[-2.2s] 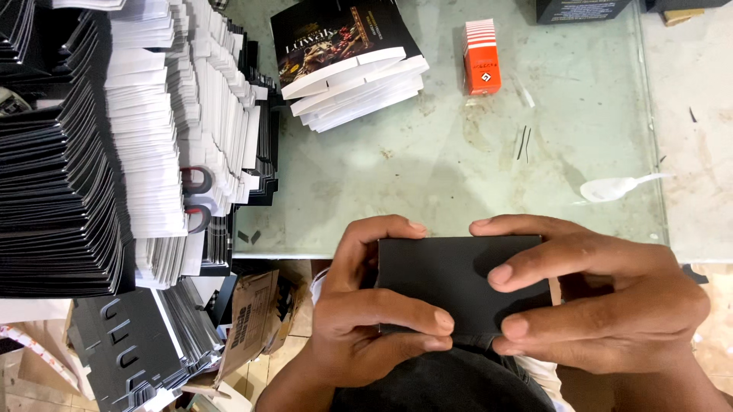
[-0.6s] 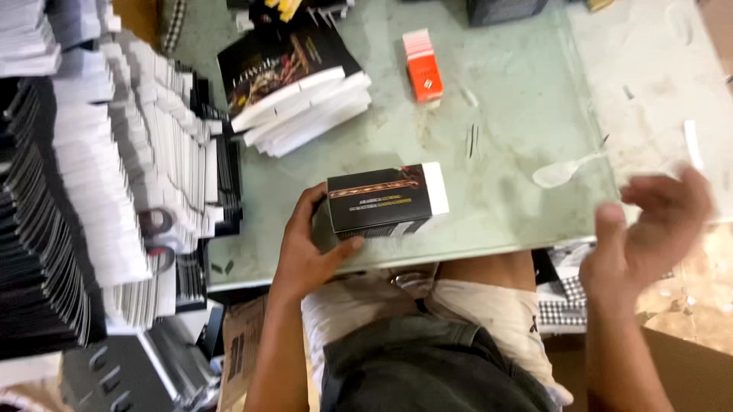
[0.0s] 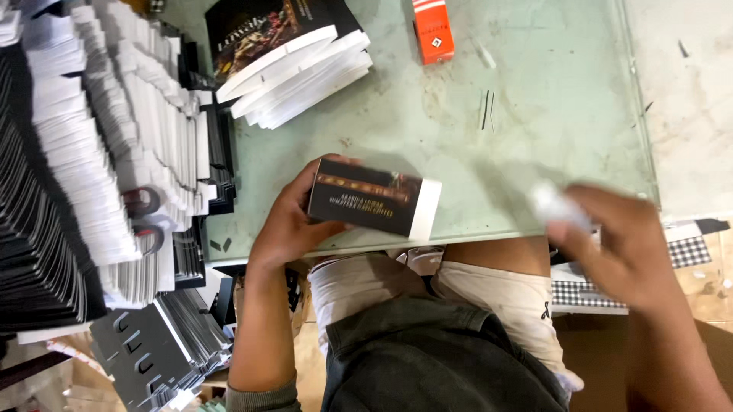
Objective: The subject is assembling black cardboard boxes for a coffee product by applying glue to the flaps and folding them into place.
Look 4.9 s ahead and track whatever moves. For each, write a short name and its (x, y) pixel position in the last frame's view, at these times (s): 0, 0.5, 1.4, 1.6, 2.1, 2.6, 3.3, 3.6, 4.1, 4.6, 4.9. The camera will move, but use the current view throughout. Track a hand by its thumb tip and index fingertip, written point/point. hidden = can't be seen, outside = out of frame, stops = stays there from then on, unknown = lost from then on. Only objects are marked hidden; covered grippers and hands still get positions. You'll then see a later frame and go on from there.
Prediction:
black cardboard coffee box: (373, 199) (366, 214) (367, 219) (369, 220) (365, 209) (364, 221) (373, 214) (370, 219) (367, 221) (362, 230) (362, 226)
small white plastic glue bottle: (561, 209) (495, 216) (514, 221) (502, 225) (612, 172) (593, 162) stops
left hand: (356, 221)/(351, 163) (349, 208)/(347, 167) (341, 198)/(343, 173) (337, 196)/(345, 176) (340, 198)/(337, 168) (328, 193)/(333, 176) (350, 203)/(349, 175) (344, 204)/(345, 182) (343, 204)/(348, 185) (333, 224)/(337, 198) (334, 231)/(339, 195)
right hand: (550, 225)/(553, 231) (483, 226)/(491, 228) (502, 230)/(503, 230) (488, 236)/(489, 229) (602, 182)/(604, 163) (488, 238)/(479, 233) (446, 245)/(435, 228) (442, 257)/(428, 227) (450, 248)/(426, 227) (472, 248)/(421, 229) (468, 244)/(426, 223)

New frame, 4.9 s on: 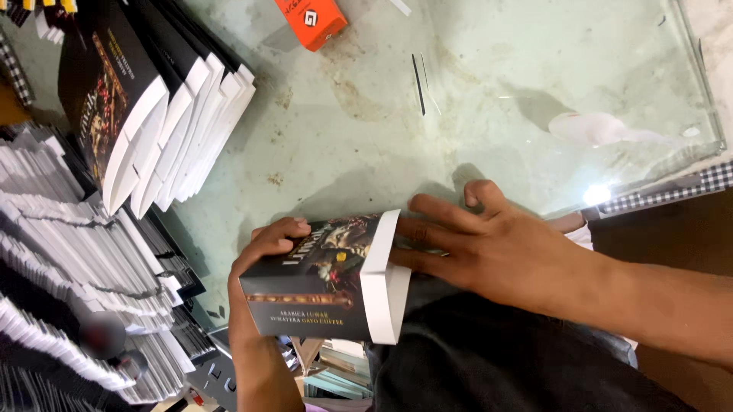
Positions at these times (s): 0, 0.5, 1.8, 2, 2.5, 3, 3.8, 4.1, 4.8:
black cardboard coffee box: (323, 278) (322, 298) (314, 279) (316, 277) (319, 287) (317, 288) (319, 283) (327, 282) (336, 280)
small white plastic glue bottle: (589, 128) (589, 128) (589, 128) (586, 130) (459, 252) (453, 281) (605, 140) stops
left hand: (298, 289)/(289, 245) (291, 298)/(278, 266) (303, 306)/(253, 262) (309, 306)/(263, 254) (296, 304)/(261, 261) (293, 313)/(260, 263) (277, 297)/(259, 262) (298, 310)/(270, 265) (304, 311)/(280, 260)
right hand: (457, 247)/(394, 250) (436, 382)/(414, 312) (578, 158)/(721, 103) (554, 141)/(596, 170) (459, 257)/(463, 248) (455, 282)/(460, 270) (603, 197)/(632, 191) (423, 265)/(411, 243) (442, 275)/(402, 255)

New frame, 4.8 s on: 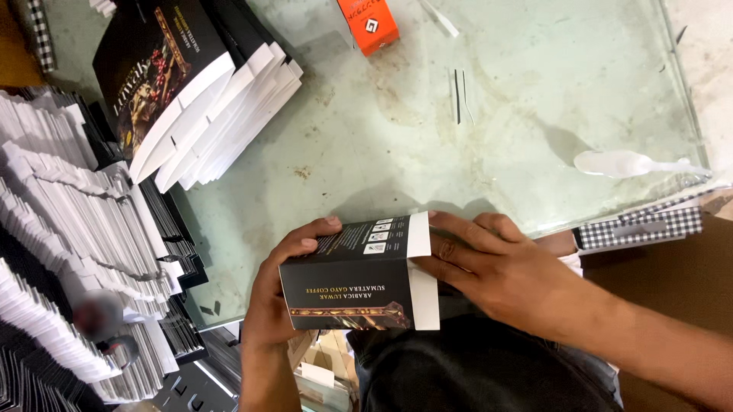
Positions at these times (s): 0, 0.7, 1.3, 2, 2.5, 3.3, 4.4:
black cardboard coffee box: (360, 275) (358, 273) (361, 286) (341, 250) (340, 251) (338, 250) (377, 251)
small white plastic glue bottle: (614, 164) (614, 164) (614, 164) (476, 235) (445, 213) (536, 206) (674, 124)
left hand: (331, 299)/(314, 246) (330, 302)/(318, 245) (306, 327)/(301, 273) (329, 292)/(303, 202) (331, 295)/(304, 204) (333, 292)/(302, 203) (369, 286)/(341, 203)
right hand: (459, 279)/(421, 257) (469, 272)/(415, 260) (578, 213)/(660, 136) (467, 257)/(469, 228) (431, 223)/(453, 210) (521, 221)/(508, 203) (444, 248)/(437, 239)

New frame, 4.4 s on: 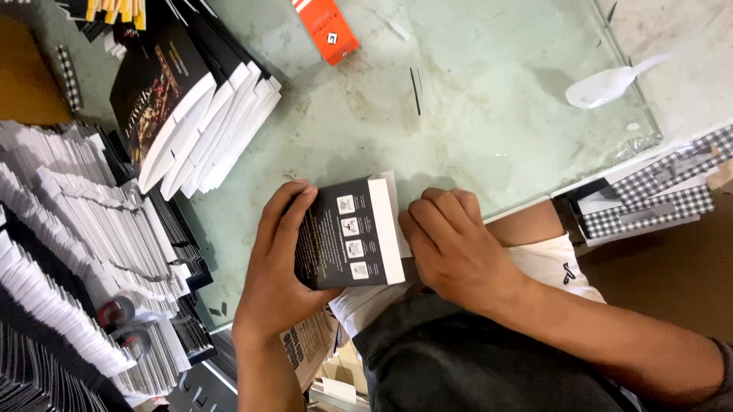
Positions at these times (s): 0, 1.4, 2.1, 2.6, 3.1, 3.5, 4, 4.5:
black cardboard coffee box: (352, 232) (341, 167) (339, 170) (342, 166) (334, 181) (343, 177) (336, 170) (334, 171)
left hand: (350, 268)/(315, 190) (385, 244)/(366, 226) (381, 268)/(352, 230) (388, 267)/(357, 226) (283, 240)/(223, 195) (299, 173)/(272, 115) (307, 174)/(293, 130) (307, 171)/(296, 128)
right hand: (413, 224)/(408, 218) (373, 234)/(400, 231) (406, 216)/(421, 207) (405, 213)/(415, 205) (428, 207)/(411, 198) (399, 243)/(389, 211) (381, 238)/(398, 210) (380, 218)/(404, 189)

